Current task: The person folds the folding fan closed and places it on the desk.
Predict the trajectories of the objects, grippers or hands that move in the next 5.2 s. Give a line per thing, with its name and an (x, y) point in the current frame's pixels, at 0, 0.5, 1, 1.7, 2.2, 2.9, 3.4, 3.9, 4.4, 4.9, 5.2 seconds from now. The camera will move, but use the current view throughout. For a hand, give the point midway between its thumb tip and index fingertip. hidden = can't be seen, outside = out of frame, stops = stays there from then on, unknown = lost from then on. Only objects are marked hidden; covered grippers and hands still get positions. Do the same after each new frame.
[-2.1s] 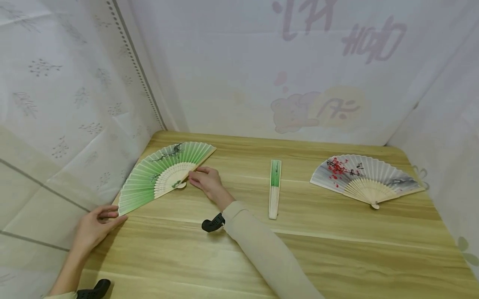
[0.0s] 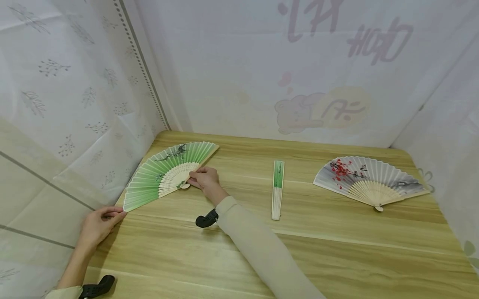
green folding fan with tassel: (170, 170) (171, 170) (172, 158) (202, 146) (232, 145) (277, 143) (284, 144) (283, 147) (284, 146) (282, 149) (281, 151)
left hand: (116, 213) (116, 213) (117, 207) (147, 188) (169, 175) (211, 159) (219, 154) (217, 156) (219, 153) stops
right hand: (184, 173) (186, 173) (190, 163) (221, 159) (245, 161) (288, 165) (302, 167) (303, 168) (305, 167) (300, 168) (298, 169)

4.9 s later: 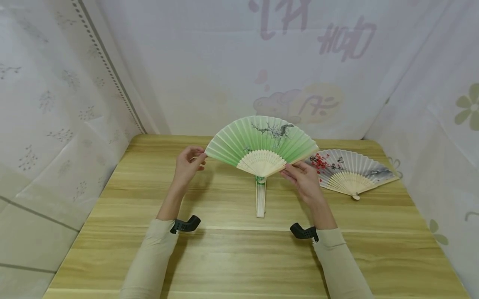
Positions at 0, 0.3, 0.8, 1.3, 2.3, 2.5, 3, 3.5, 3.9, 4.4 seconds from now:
green folding fan with tassel: (262, 147) (261, 149) (258, 154) (257, 157) (256, 163) (256, 164) (254, 167) (254, 168) stops
left hand: (198, 153) (199, 152) (201, 151) (204, 150) (211, 151) (213, 151) (217, 151) (222, 150) (225, 149) (228, 149)
right hand: (281, 164) (279, 166) (275, 169) (272, 171) (268, 173) (268, 174) (263, 175) (260, 175) (259, 175) (256, 176)

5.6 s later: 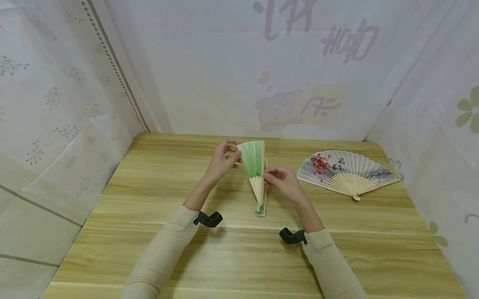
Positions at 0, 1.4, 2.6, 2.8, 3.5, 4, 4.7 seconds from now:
left hand: (235, 148) (236, 146) (238, 153) (239, 154) (239, 156) (242, 157) (243, 175)

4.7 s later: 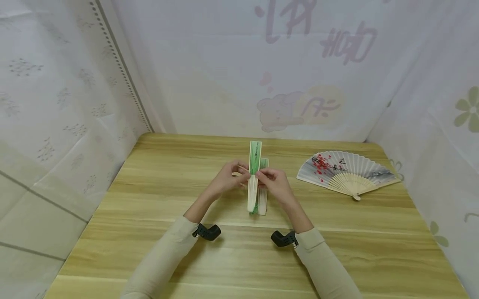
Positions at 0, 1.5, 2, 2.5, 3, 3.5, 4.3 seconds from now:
green folding fan with tassel: (254, 174) (234, 177) (227, 181) (224, 187) stops
left hand: (244, 173) (226, 177) (219, 182) (216, 186) (212, 189) (213, 183) (228, 176)
right hand: (250, 174) (232, 180) (225, 185) (223, 189) (220, 192) (225, 187) (238, 180)

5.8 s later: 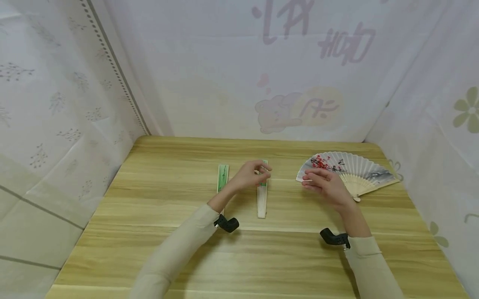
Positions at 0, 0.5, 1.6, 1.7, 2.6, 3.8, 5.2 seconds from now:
left hand: (265, 173) (279, 172) (302, 180) (302, 181) (292, 180) stops
right hand: (302, 175) (321, 178) (355, 192) (358, 194) (371, 202) (366, 195) (360, 191)

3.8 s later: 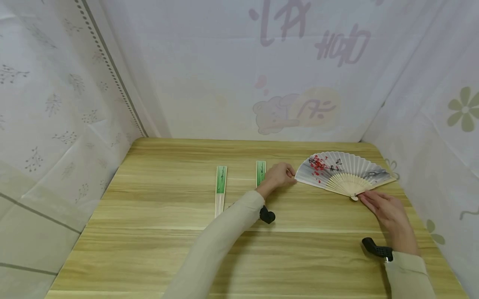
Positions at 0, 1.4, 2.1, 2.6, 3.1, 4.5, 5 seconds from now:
white folding fan with red blossoms: (346, 174) (345, 173) (341, 163) (322, 158) (299, 156) (262, 149) (262, 150)
left hand: (290, 179) (289, 178) (282, 169) (261, 162) (238, 162) (199, 154) (201, 151)
right hand: (363, 193) (358, 189) (355, 182) (334, 181) (313, 177) (276, 169) (275, 170)

